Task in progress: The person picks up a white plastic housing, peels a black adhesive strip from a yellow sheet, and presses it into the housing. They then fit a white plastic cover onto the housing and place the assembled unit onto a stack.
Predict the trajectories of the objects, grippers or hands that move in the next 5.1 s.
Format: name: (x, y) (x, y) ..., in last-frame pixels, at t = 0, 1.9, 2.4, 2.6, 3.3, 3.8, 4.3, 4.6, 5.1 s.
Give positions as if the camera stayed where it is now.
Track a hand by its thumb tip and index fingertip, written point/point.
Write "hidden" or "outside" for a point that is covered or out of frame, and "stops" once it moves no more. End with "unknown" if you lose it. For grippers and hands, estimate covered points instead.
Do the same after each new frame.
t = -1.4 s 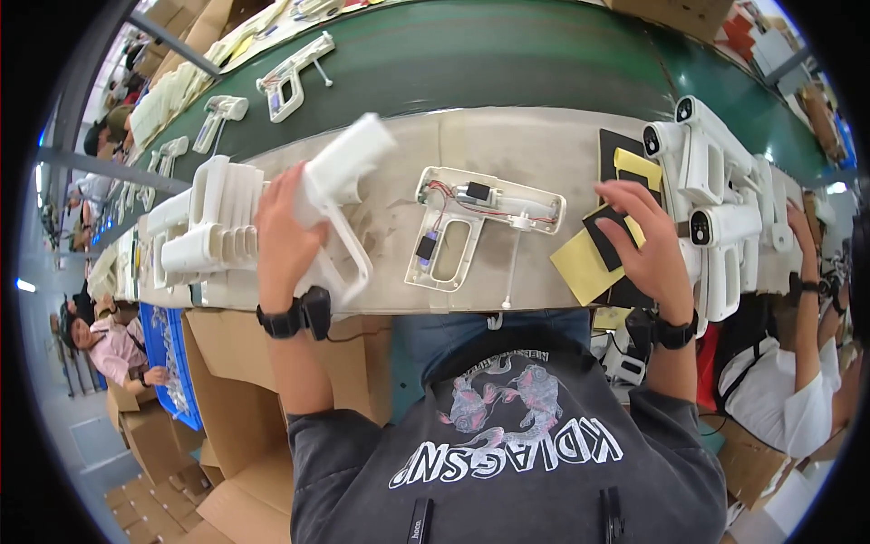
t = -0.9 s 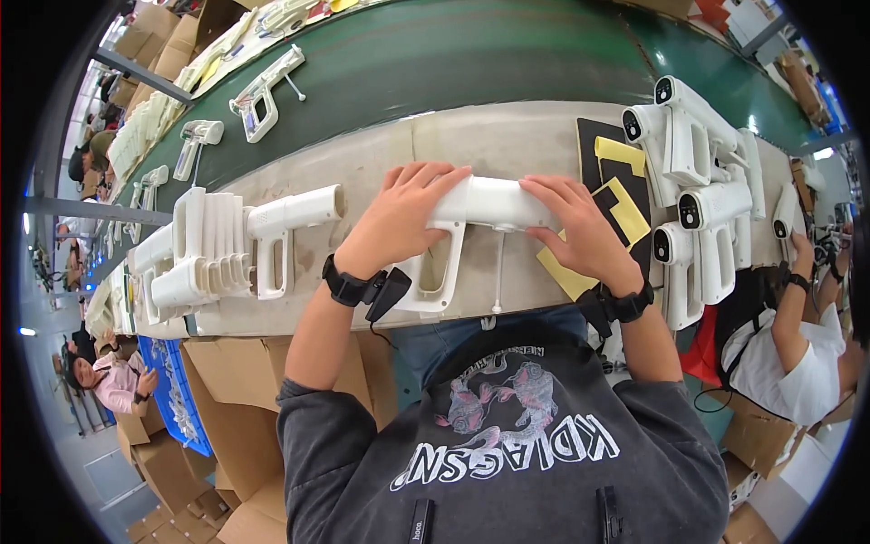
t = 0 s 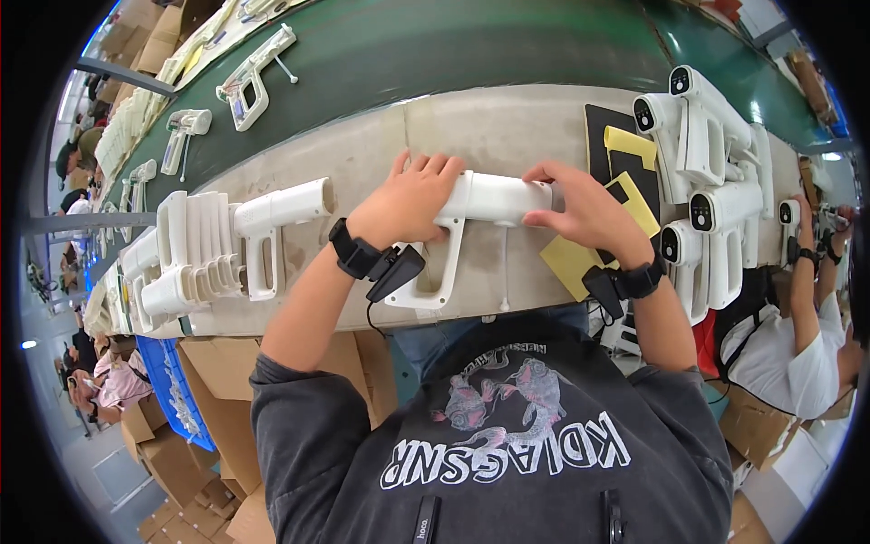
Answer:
white plastic housing with motor: (476, 220) (762, 175) hidden hidden hidden hidden hidden hidden hidden
white plastic cover: (478, 203) (769, 172) hidden hidden hidden hidden hidden hidden hidden
white plastic housing with motor: (253, 75) (253, 75) (253, 75) (256, 63) (263, 61) (421, 168) (450, 214) (429, 235) (429, 235)
yellow sheet with black adhesive strips: (587, 245) (587, 245) (587, 245) (587, 245) (583, 235) (576, 240) (538, 317) (463, 305) (471, 327)
black adhesive strip: hidden hidden hidden hidden hidden hidden hidden (440, 300) (459, 278)
left hand: (435, 229)/(460, 167) (420, 265)/(432, 236) (366, 123)/(353, 97) (298, 79)/(244, 77) (270, 97)/(225, 105) (408, 256)/(353, 234) (460, 297)/(408, 267) (454, 319)/(445, 297) (460, 353)/(449, 333)
right hand: (530, 220)/(529, 181) (780, 208)/(765, 203) (779, 254)/(778, 244) (775, 241)/(770, 222) (601, 225)/(618, 182) (618, 211)/(632, 174) (535, 307)/(512, 271) (457, 297)/(440, 265) (460, 295)/(454, 275)

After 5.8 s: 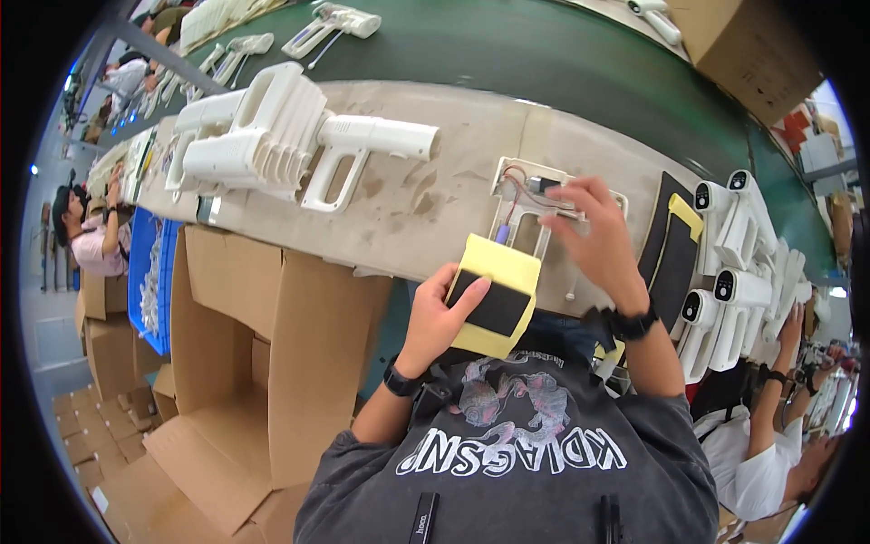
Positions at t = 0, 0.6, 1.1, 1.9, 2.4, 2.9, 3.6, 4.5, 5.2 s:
white plastic housing with motor: (544, 194) (544, 194) (544, 194) (544, 194) (544, 194) (544, 194) (557, 204) (552, 203) (564, 226)
white plastic cover: (368, 143) (368, 143) (368, 143) (368, 143) (370, 137) (541, 168) (553, 192) (548, 196) (556, 209)
yellow sheet with black adhesive strips: (491, 295) (486, 292) (446, 294) (479, 283) (649, 256) (626, 275) stops
black adhesive strip: hidden (512, 292) (505, 236) (501, 237) (501, 237) hidden hidden hidden hidden
left hand: (485, 282)/(482, 277) (484, 283)/(480, 266) (421, 280)/(422, 260) (470, 280)/(464, 257) (362, 184)/(325, 161) (501, 232)/(453, 199) (523, 196)/(523, 152) (517, 206)/(518, 158) (519, 220)/(522, 120)
right hand: (548, 221)/(557, 194) (519, 301)/(514, 278) (517, 244)/(499, 227) (512, 304)/(502, 243) (671, 254)/(687, 221) (605, 224)/(631, 165) (598, 231)/(599, 177) (590, 221)/(588, 184) (590, 260)/(592, 210)

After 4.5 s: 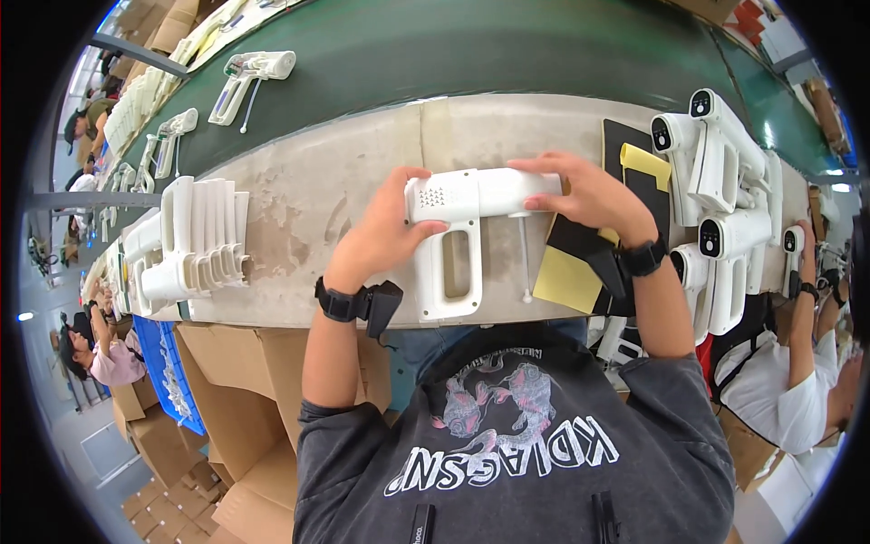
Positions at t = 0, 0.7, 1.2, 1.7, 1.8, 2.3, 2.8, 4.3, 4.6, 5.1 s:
white plastic housing with motor: (472, 212) (478, 256) (799, 167) (776, 181) (768, 169) hidden hidden hidden hidden hidden
white plastic cover: (472, 199) (472, 231) (801, 161) (780, 179) (773, 168) hidden hidden hidden hidden hidden
white plastic housing with motor: (254, 73) (254, 73) (254, 73) (254, 73) (254, 73) (254, 73) (283, 65) (458, 228) (434, 253) (434, 253)
yellow sheet with black adhesive strips: (575, 261) (575, 261) (575, 261) (575, 261) (575, 261) (575, 261) (585, 255) (498, 299) (454, 320) (443, 337)
left hand: (440, 223)/(426, 169) (425, 261)/(389, 150) (383, 245)/(366, 180) (394, 234)/(399, 211) (389, 235)/(394, 211) (315, 102)/(279, 99) (278, 92)/(229, 93) (444, 305)/(412, 261) (456, 328)/(450, 294) (453, 359)/(450, 329)
right hand: (529, 209)/(517, 164) (529, 267)/(520, 204) (801, 239)/(793, 213) (786, 215)/(775, 213) (777, 205)/(767, 211) (788, 229)/(787, 212) (587, 286)/(602, 227) (495, 266)/(482, 259) (478, 254)/(461, 225) (470, 331)/(453, 313)

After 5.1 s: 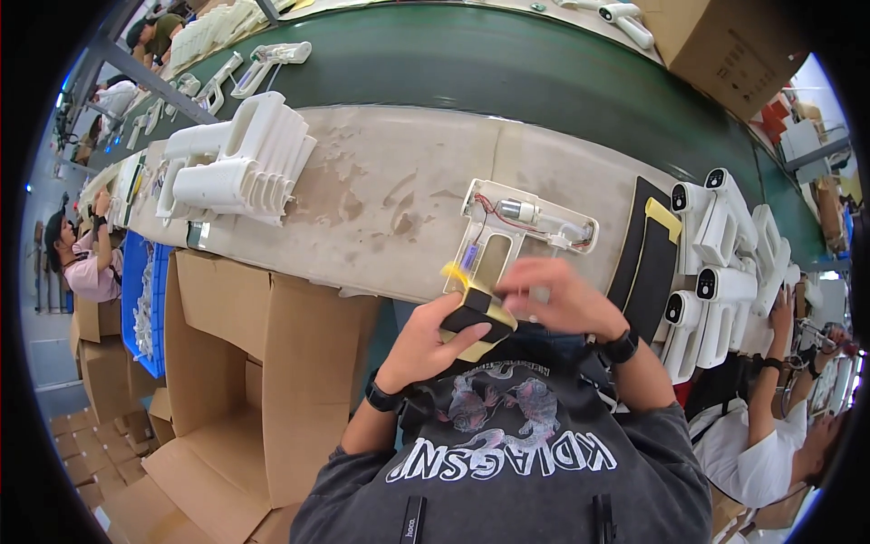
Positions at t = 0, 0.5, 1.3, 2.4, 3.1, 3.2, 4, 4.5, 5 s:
white plastic housing with motor: (519, 224) (519, 224) (549, 222) (538, 225) (514, 225) stops
yellow sheet with black adhesive strips: (477, 316) (438, 292) (415, 204) (415, 204) (405, 226) (405, 225) (398, 248) (367, 246) (413, 307)
black adhesive strip: (500, 291) (552, 185) (587, 228) (579, 219) (514, 210) stops
black adhesive strip: hidden hidden hidden hidden (381, 209) (381, 207) hidden hidden (402, 290)
left hand: (483, 337)/(486, 310) (430, 300)/(423, 275) (511, 218)/(524, 202) (517, 223)/(526, 207) (403, 248)/(358, 220) (404, 249)/(357, 224) (411, 278)/(402, 248) (360, 241)/(357, 226) (403, 274)/(405, 249)
right hand: (505, 313)/(493, 294) (551, 197)/(555, 180) (585, 241)/(588, 225) (575, 232)/(580, 218) (513, 222)/(516, 201) (513, 223)/(515, 204) (429, 280)/(414, 256) (443, 259)/(427, 244) (414, 306)/(395, 276)

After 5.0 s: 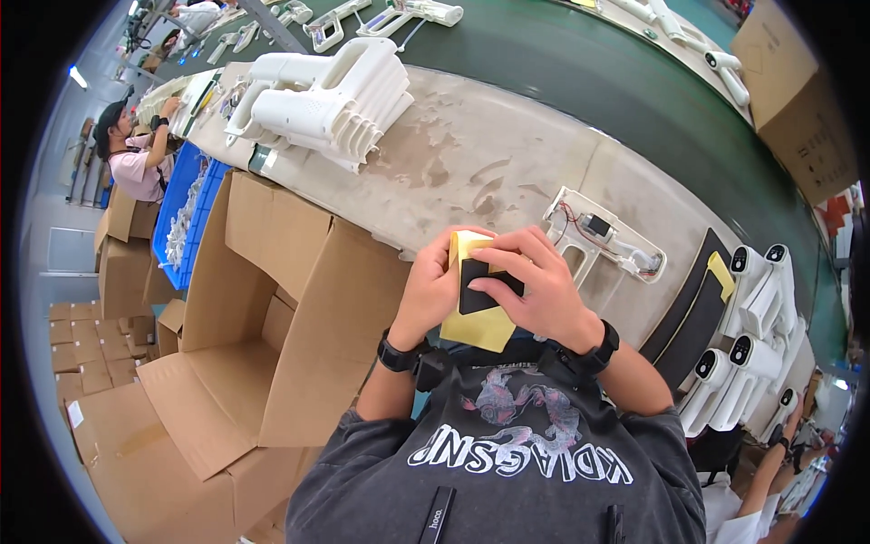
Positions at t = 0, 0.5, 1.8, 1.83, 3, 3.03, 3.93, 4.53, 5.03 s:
white plastic cover: hidden hidden hidden hidden (333, 81) (339, 76) (475, 211) (602, 230) (602, 235)
yellow sheet with black adhesive strips: (478, 288) (485, 273) (472, 195) stops
black adhesive strip: (474, 269) (483, 281) (544, 266) (544, 266) (544, 266) (544, 266) hidden hidden hidden
left hand: (478, 253)/(486, 229) (470, 302)/(457, 225) (331, 150)/(325, 143) (321, 152)/(316, 145) (285, 267)/(287, 273) (283, 269)/(283, 273) (449, 241)/(431, 191) (576, 217)/(581, 178) (576, 241)/(589, 199)
right hand: (482, 288)/(475, 254) (492, 295)/(489, 271) (606, 283)/(596, 272) (605, 284)/(595, 274) (402, 89)/(359, 70) (400, 87)/(359, 70) (554, 290)/(536, 252) (635, 279)/(656, 234) (632, 281)/(652, 235)

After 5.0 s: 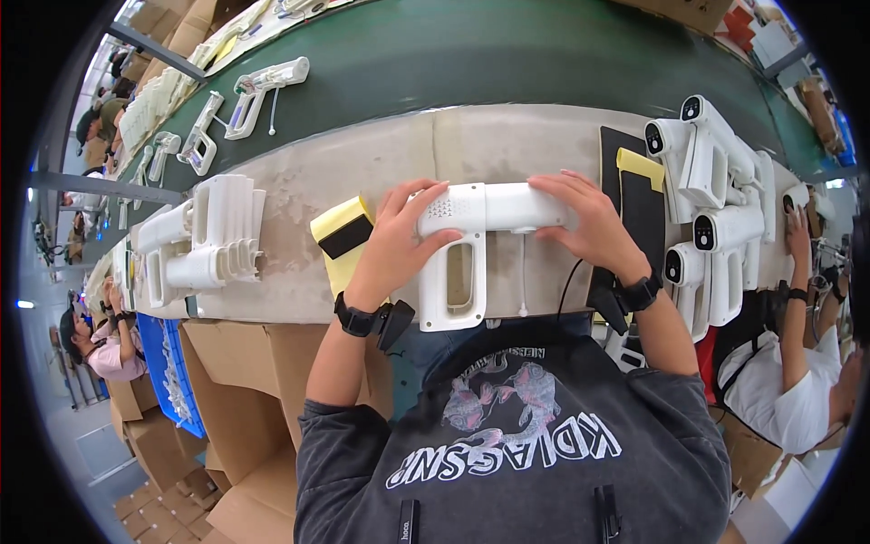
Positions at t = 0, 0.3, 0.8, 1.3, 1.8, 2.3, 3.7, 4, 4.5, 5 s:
white plastic housing with motor: (478, 227) (479, 226) (486, 228) (702, 155) (773, 189) hidden hidden hidden hidden hidden
white plastic cover: (480, 212) (480, 211) (487, 215) (709, 141) (777, 187) hidden hidden hidden hidden hidden
white plastic housing with motor: (264, 86) (264, 86) (264, 86) (264, 86) (264, 86) (264, 86) (423, 140) (457, 202) (451, 213) (451, 213)
yellow sheet with black adhesive strips: (345, 245) (345, 245) (345, 245) (345, 245) (345, 245) (345, 245) (345, 245) (345, 245) (366, 244) (348, 274)
left hand: (456, 235)/(446, 188) (457, 235)/(444, 188) (448, 256)/(454, 201) (456, 207)/(457, 148) (432, 217)/(437, 190) (361, 131)/(351, 117) (406, 194)/(346, 168) (459, 248)/(394, 229) (356, 219)/(306, 219) (338, 251)/(333, 241)
right hand: (541, 234)/(533, 180) (538, 226)/(527, 178) (528, 223)/(537, 182) (762, 221)/(753, 196) (785, 216)/(778, 216) (778, 245)/(786, 234) (559, 311)/(547, 295) (553, 311)/(541, 296) (518, 323)/(504, 309) (472, 301)/(457, 291)

